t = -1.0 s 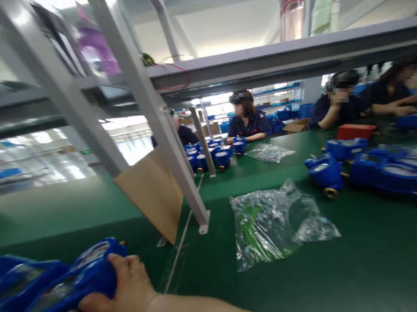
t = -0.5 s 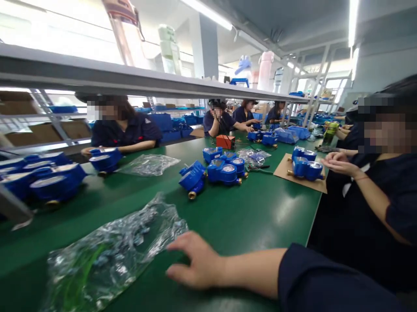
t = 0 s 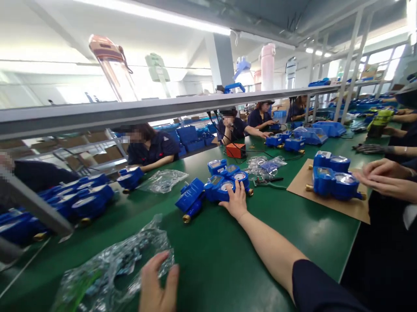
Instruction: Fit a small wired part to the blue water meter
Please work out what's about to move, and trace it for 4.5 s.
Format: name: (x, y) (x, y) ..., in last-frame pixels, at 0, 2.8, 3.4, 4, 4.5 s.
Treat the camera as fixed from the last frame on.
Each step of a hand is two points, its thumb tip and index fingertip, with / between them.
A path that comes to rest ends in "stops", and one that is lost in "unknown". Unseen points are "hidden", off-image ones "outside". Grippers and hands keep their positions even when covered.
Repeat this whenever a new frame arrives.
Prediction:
blue water meter: (222, 190) hidden (237, 251) (236, 259) (231, 247)

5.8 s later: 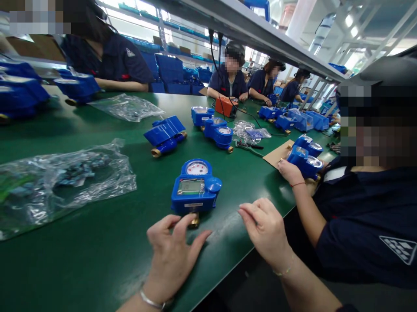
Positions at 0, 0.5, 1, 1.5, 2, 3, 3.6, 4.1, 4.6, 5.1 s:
blue water meter: (195, 189) (195, 188) (193, 188) (192, 190) (187, 189) (184, 193) stops
small light-blue seal with green wire: hidden hidden hidden hidden (244, 211) (233, 220) (228, 230) (215, 235) (216, 233) (214, 236)
left hand: (205, 230)/(194, 215) (202, 220)/(181, 201) (197, 220)/(178, 199) (194, 221)/(177, 201) (185, 222)/(169, 200) unknown
right hand: (242, 214)/(238, 210) (229, 210)/(226, 204) (226, 211)/(223, 206) (224, 213)/(221, 208) (206, 218)/(206, 217) (235, 226)/(231, 216) (233, 221)/(230, 213) (219, 238)/(222, 221) (222, 235)/(223, 224) (217, 240)/(218, 228)

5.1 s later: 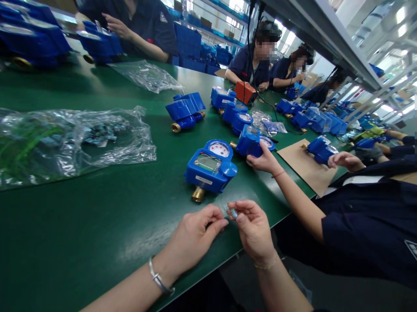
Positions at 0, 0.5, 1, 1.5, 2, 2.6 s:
small light-blue seal with green wire: (233, 213) (232, 214) (227, 216) (223, 215) (223, 218) (222, 219)
left hand: (226, 220)/(223, 226) (225, 221)/(222, 227) (224, 219)/(221, 223) (224, 217)/(223, 217) stops
right hand: (237, 217)/(238, 206) (234, 222)/(236, 208) (228, 225)/(232, 205) (221, 228)/(229, 206) (224, 228)/(220, 218) (224, 225)/(221, 230)

